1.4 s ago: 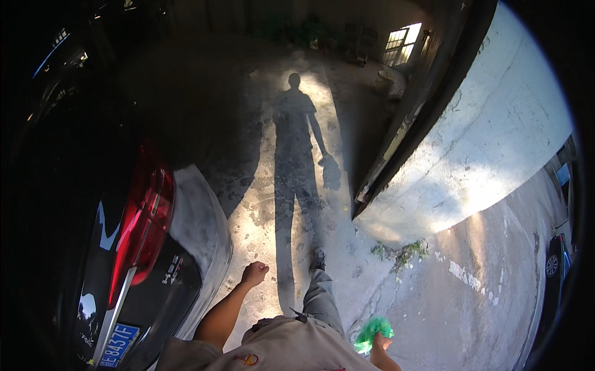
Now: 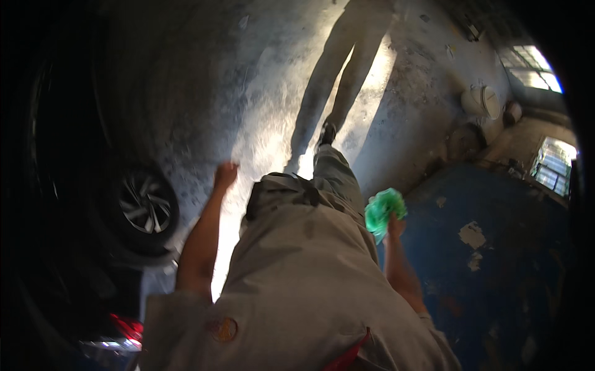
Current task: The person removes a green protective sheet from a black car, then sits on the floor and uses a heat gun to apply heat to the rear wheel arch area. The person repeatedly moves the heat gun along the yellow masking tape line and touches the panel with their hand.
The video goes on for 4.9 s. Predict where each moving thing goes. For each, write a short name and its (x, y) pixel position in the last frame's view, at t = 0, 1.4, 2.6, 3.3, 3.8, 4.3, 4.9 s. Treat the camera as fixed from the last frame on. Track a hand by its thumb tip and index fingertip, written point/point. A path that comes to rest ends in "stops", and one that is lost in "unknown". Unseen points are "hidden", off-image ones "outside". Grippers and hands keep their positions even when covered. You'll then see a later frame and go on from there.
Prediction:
left hand: (240, 166)/(234, 172) outside outside (488, 24)/(486, 27) (509, 60)/(506, 59) (512, 85)/(509, 82) (488, 45)/(485, 48)

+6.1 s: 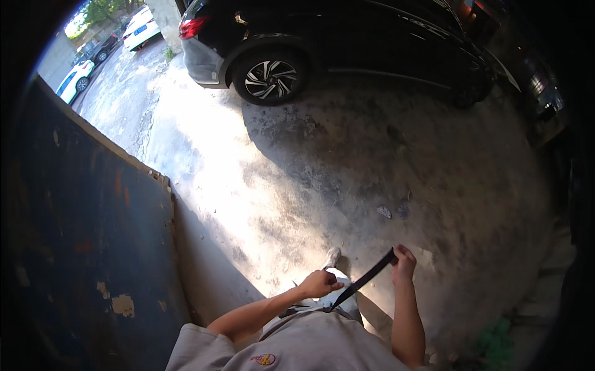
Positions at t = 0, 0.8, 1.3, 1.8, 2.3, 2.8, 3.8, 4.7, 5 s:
left hand: (343, 286)/(331, 288) (298, 218)/(297, 226) (343, 100)/(339, 98) (413, 104)/(410, 105) (418, 115)/(414, 116) (473, 95)/(470, 96) (488, 94)/(485, 94) (491, 83)/(490, 84) (487, 66)/(486, 66)
right hand: (396, 248)/(396, 245) (392, 181)/(394, 186) (420, 169)/(419, 175) (444, 163)/(444, 166) (474, 135)/(474, 138) (484, 150)/(483, 152) (505, 135)/(505, 137) (509, 96)/(509, 97) (504, 96)/(505, 98)

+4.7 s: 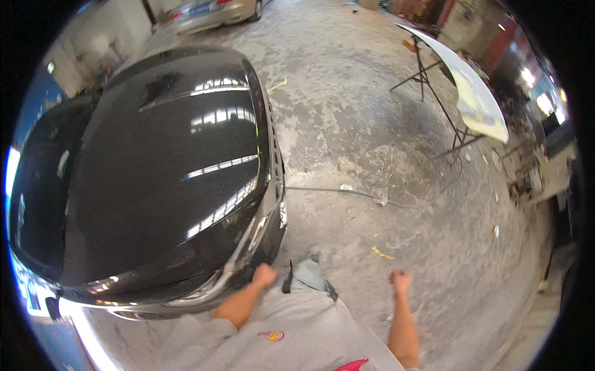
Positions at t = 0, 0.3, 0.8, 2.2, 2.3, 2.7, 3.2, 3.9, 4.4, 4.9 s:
left hand: (276, 272)/(272, 274) (310, 176)/(304, 180) (290, 167)/(287, 174) (291, 66)/(289, 70) (289, 61)/(288, 66) (267, 30)/(267, 33) (259, 46)/(257, 49) (226, 37)/(226, 40) (212, 37)/(212, 40) (199, 42)/(201, 45)
right hand: (395, 271)/(393, 274) (373, 273)/(373, 277) (387, 136)/(392, 141) (336, 24)/(337, 26) (328, 20)/(328, 22) (303, 30)/(306, 34) (288, 25)/(292, 26) (253, 23)/(254, 23) (237, 30)/(239, 29) (193, 30)/(194, 31)

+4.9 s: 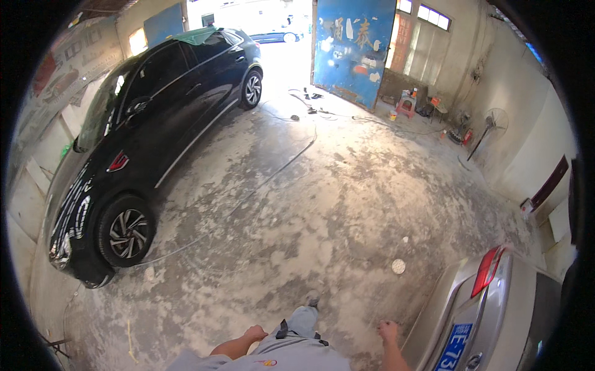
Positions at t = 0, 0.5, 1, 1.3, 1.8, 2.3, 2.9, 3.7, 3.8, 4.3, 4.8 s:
left hand: (266, 333)/(260, 333) (323, 224)/(319, 227) (311, 233)/(305, 238) (324, 205)/(319, 211) (326, 137)/(325, 142) (292, 143)/(291, 147) (273, 123)/(274, 127) (260, 91)/(258, 93) (256, 88)/(254, 90) (247, 50)/(246, 49) (245, 44)/(244, 42)
right hand: (379, 325)/(378, 327) (376, 300)/(375, 305) (395, 224)/(396, 227) (391, 181)/(392, 184) (384, 171)/(385, 174) (345, 135)/(348, 137) (310, 104)/(313, 106) (298, 92)/(301, 94) (294, 86)/(296, 88) (293, 91)/(294, 92) (281, 87)/(282, 89)

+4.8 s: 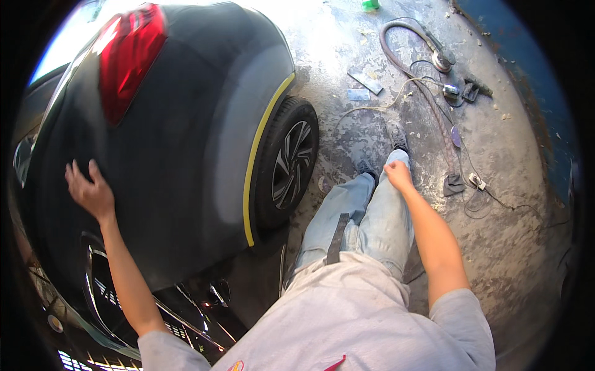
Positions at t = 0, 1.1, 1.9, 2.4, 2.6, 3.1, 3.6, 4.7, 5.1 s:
dark gray corded heat gun: (476, 88) (476, 88) (476, 88) (476, 88) (476, 88) (476, 88) (477, 84) (481, 57) outside
left hand: (92, 161)/(74, 159) (69, 203)/(54, 192) (88, 164)/(73, 157) (132, 159)/(112, 152) (305, 185)/(298, 174) (396, 202)/(385, 193) (373, 153)/(360, 145) (378, 121)/(368, 113) (375, 118)/(366, 112)
right hand: (384, 167)/(388, 170) (346, 165)/(349, 169) (410, 156)/(412, 160) (435, 214)/(439, 216) (440, 227)/(447, 227) (471, 170)/(473, 174) (467, 88)/(475, 96) (478, 83)/(479, 74) (454, 35)/(440, 10)

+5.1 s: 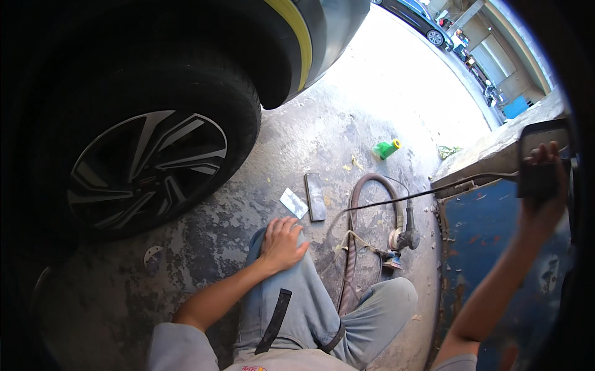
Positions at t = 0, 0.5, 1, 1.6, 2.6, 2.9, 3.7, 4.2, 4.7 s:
dark gray corded heat gun: (546, 153) (392, 158) (386, 163) (389, 159) (380, 163) (384, 157) (386, 157) (386, 156) (392, 152)
left hand: (306, 244)/(301, 228) (273, 244)/(266, 229) (270, 238)/(263, 224) (277, 238)/(269, 225) (283, 239)/(273, 224) (282, 239)/(273, 225) stops
right hand: (556, 176)/(548, 155) (384, 168)/(377, 177) (384, 170)/(372, 184) (386, 171)/(375, 182) (386, 171)/(376, 183) (392, 169)/(380, 180) (395, 172)/(381, 179) (394, 171)/(380, 181) (399, 173)/(384, 180)

